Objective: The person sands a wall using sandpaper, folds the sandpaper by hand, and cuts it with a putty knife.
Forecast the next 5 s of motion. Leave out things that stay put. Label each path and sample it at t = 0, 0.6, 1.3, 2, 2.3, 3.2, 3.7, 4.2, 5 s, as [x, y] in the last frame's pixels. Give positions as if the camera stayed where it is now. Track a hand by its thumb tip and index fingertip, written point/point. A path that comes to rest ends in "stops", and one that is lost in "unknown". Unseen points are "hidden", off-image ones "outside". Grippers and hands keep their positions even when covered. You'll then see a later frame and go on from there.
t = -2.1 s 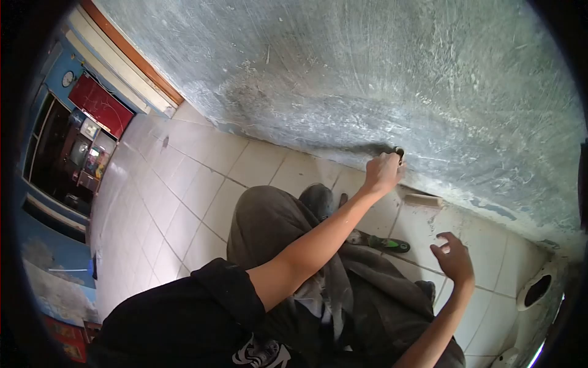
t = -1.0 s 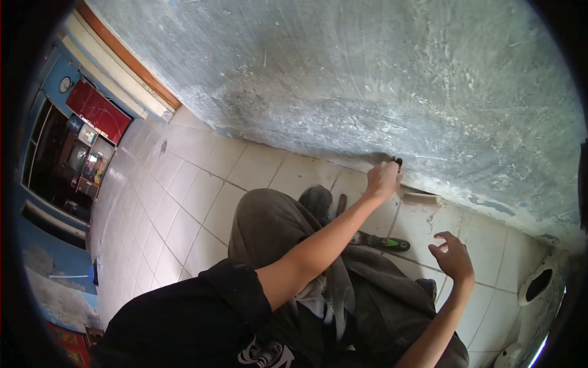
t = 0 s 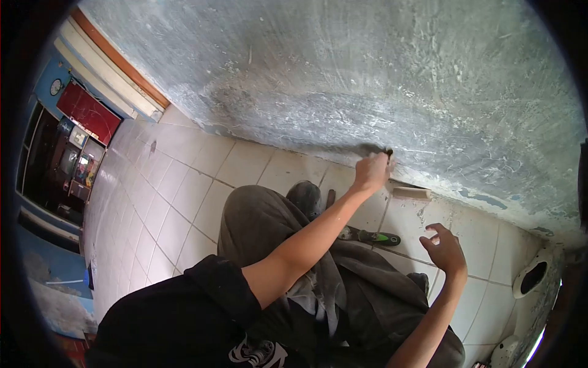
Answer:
folded reddish-brown sandpaper: [390, 158] [381, 179] [419, 181] [440, 186] [439, 186] [427, 168] [429, 172] [429, 171] [418, 175]
left hand: [394, 166]/[383, 164] [385, 190]/[379, 170] [422, 193]/[419, 178] [437, 195]/[474, 175] [437, 197]/[474, 174] [422, 174]/[441, 156] [422, 177]/[442, 161] [423, 180]/[442, 162] [425, 154]/[425, 152]
right hand: [422, 242]/[429, 230] [423, 241]/[430, 230] [458, 194]/[496, 169] unknown

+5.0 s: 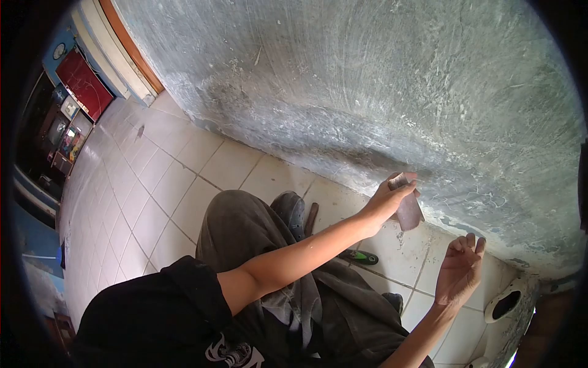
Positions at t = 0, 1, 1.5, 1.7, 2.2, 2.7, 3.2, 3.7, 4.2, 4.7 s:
folded reddish-brown sandpaper: [406, 202] [392, 217] [391, 218] [392, 220] [394, 226] stops
left hand: [416, 184]/[416, 180] [414, 183]/[413, 200] [415, 185]/[405, 201] [417, 189]/[409, 204] [422, 193]/[424, 206] [424, 204]/[424, 211] [424, 209]/[427, 214] [427, 212]/[428, 216] stops
right hand: [470, 249]/[481, 245] [478, 245]/[477, 243] [480, 246]/[476, 242] [474, 244]/[468, 240] [456, 234]/[449, 229] [444, 233]/[445, 228] [446, 233]/[442, 230] [466, 235]/[458, 226] stops

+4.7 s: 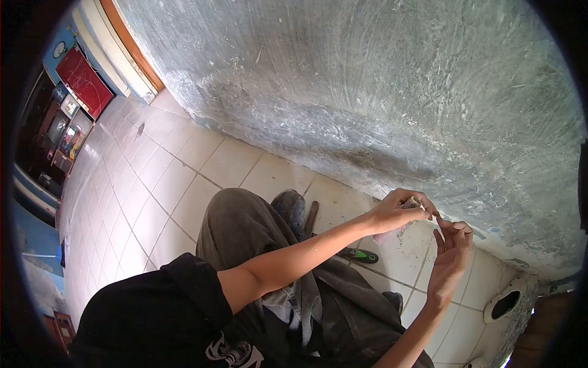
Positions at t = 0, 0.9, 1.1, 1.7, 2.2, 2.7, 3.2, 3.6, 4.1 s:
left hand: [426, 215]/[431, 216] [428, 220]/[436, 219] [424, 205]/[433, 211] [424, 200]/[434, 208] [424, 206]/[433, 214] [426, 214]/[432, 217] [427, 218]/[436, 218] [423, 203]/[433, 208] [422, 202]/[432, 208]
right hand: [464, 232]/[458, 223] [460, 232]/[457, 222] [473, 239]/[465, 226] [442, 238]/[459, 227] [439, 236]/[454, 225] [435, 237]/[449, 223] [428, 238]/[447, 221] [440, 234]/[460, 220] [458, 237]/[471, 225]

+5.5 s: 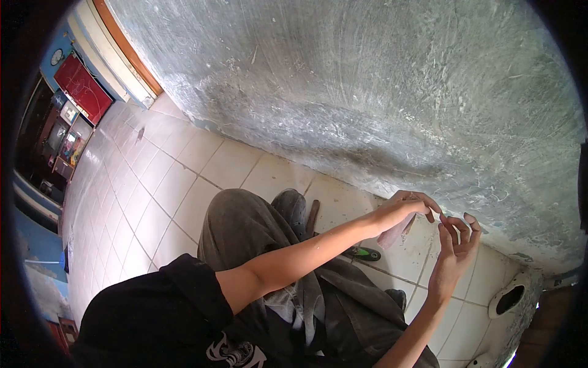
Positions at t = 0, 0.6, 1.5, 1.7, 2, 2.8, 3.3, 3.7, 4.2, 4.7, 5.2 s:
folded reddish-brown sandpaper: [396, 229] [398, 226] [415, 216] [412, 209] [410, 213] [413, 214] [403, 240] [430, 233] [367, 129] [404, 173] [405, 147]
left hand: [427, 208]/[437, 212] [421, 219]/[439, 210] [423, 219]/[439, 198] [422, 213]/[433, 191] [424, 217]/[434, 205] [422, 222]/[432, 206] [422, 213]/[418, 219] [424, 224]/[423, 225] [376, 129]/[370, 138] [398, 178]/[402, 169] [408, 179]/[411, 160]
right hand: [445, 229]/[466, 214] [445, 227]/[465, 212] [454, 231]/[471, 215] [465, 233]/[472, 217] [461, 231]/[470, 216] [443, 233]/[457, 220] [416, 229]/[417, 225] [429, 229]/[435, 228] [419, 234]/[426, 228] [408, 243]/[415, 235] [407, 250]/[414, 241]

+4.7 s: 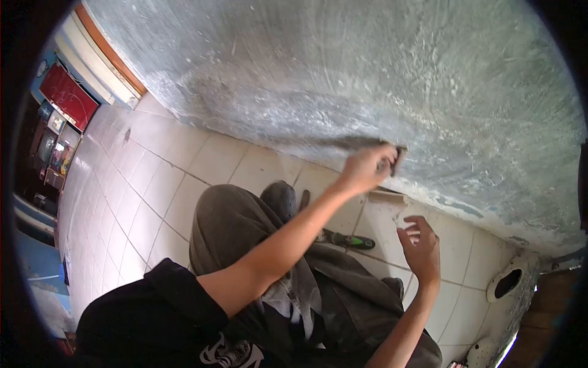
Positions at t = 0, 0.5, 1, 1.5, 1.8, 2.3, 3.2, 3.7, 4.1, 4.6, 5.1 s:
folded reddish-brown sandpaper: [395, 159] [395, 132] [375, 142] [382, 144] [389, 135] [378, 140] [374, 141] [378, 136] [376, 136] [369, 128] [367, 127]
left hand: [389, 164]/[393, 155] [399, 166]/[402, 146] [384, 155]/[371, 156] [393, 157]/[382, 158] [394, 148]/[392, 145] [391, 155]/[384, 153] [387, 157]/[383, 154] [387, 149]/[386, 147] [386, 148]/[383, 146] [382, 142]/[379, 141] [381, 140]/[378, 138]
right hand: [402, 231]/[409, 222] [402, 238]/[408, 228] [396, 240]/[402, 230] [416, 253]/[421, 243] outside outside outside unknown

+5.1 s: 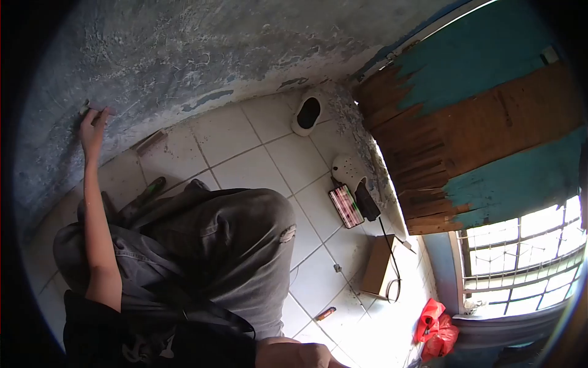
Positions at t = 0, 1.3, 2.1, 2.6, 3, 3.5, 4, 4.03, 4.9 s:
right hand: outside [332, 274]/[336, 277] [333, 273]/[337, 275] [334, 268]/[343, 273] [311, 178]/[321, 176] [161, 174]/[161, 160] [162, 171]/[164, 159] [162, 172]/[164, 160] [166, 177]/[169, 166]

